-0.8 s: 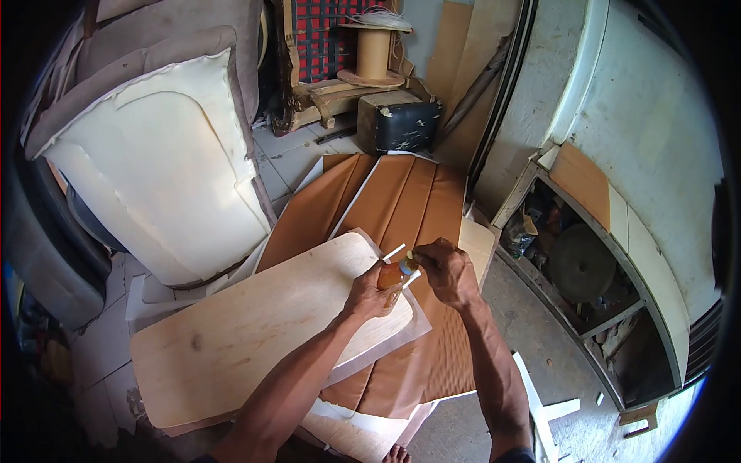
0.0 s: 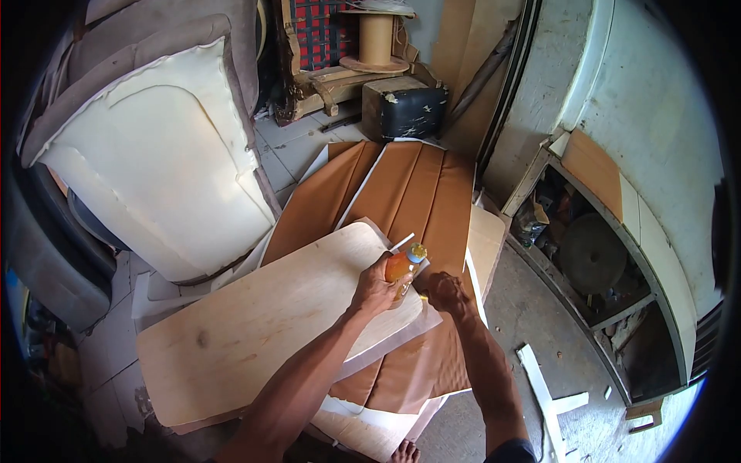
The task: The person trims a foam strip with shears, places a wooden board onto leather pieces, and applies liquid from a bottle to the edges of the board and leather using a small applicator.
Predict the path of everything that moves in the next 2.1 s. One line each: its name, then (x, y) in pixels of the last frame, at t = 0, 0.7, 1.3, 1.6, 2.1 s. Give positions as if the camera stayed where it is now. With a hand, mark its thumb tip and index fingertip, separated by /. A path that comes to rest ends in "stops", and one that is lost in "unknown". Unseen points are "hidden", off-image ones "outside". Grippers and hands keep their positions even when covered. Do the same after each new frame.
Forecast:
small yellowish applicator: (424, 299) hidden hidden (443, 280) (417, 253)
right hand: (426, 291)/(426, 290) (377, 354)/(379, 352) (323, 396)/(318, 384) (439, 286)/(440, 281) (427, 264)/(423, 256)

